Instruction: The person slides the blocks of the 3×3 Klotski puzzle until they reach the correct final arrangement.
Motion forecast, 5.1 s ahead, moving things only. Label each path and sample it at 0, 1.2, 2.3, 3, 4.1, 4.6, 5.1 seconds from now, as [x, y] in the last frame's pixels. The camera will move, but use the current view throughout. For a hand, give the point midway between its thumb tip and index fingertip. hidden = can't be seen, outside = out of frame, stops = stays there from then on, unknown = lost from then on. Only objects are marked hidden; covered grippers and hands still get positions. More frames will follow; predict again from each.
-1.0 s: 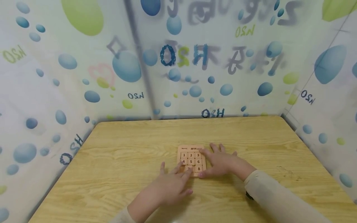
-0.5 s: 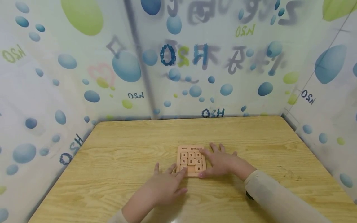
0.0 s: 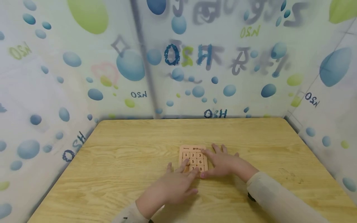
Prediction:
wooden number 4 tile: [186, 162] [186, 162] [186, 162] [186, 162] [186, 162] [189, 166] [191, 168]
wooden number 5 tile: [193, 162] [186, 162] stops
left hand: [196, 179] [187, 172] [183, 165] [180, 171] [179, 172] [191, 173] [184, 169]

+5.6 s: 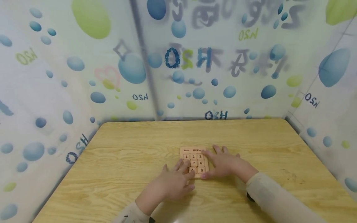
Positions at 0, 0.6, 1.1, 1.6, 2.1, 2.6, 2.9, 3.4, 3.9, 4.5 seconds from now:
wooden number 4 tile: [192, 170] [194, 170] [194, 170] [194, 170] [194, 170] [194, 170] [194, 170] [194, 163] stops
wooden number 5 tile: [186, 163] [186, 163] [186, 163] [186, 170] [186, 169] [186, 169] [186, 169] [186, 169] [186, 169] [191, 169]
wooden number 7 tile: [194, 163] [194, 163] [194, 163] [194, 163] [193, 163] [193, 163] [186, 162] stops
left hand: [192, 179] [189, 184] [188, 175] [187, 182] [193, 173] [195, 171] [190, 173] [195, 174] [186, 180] [192, 181]

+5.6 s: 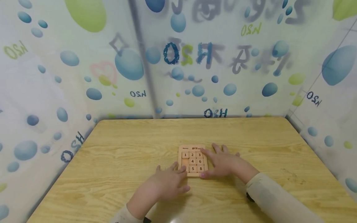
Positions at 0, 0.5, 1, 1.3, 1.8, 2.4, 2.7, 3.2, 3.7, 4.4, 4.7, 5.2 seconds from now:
wooden number 4 tile: [192, 162] [186, 162] stops
wooden number 8 tile: [201, 168] [201, 168] [201, 168] [201, 168] [201, 168] [201, 168] [201, 168] [201, 168] [200, 168] [192, 169] [193, 169] [195, 170]
left hand: [186, 180] [188, 169] [183, 168] [184, 168] [184, 168] [184, 168] [186, 172] [194, 178] [200, 178] [189, 178] [190, 176] [181, 164]

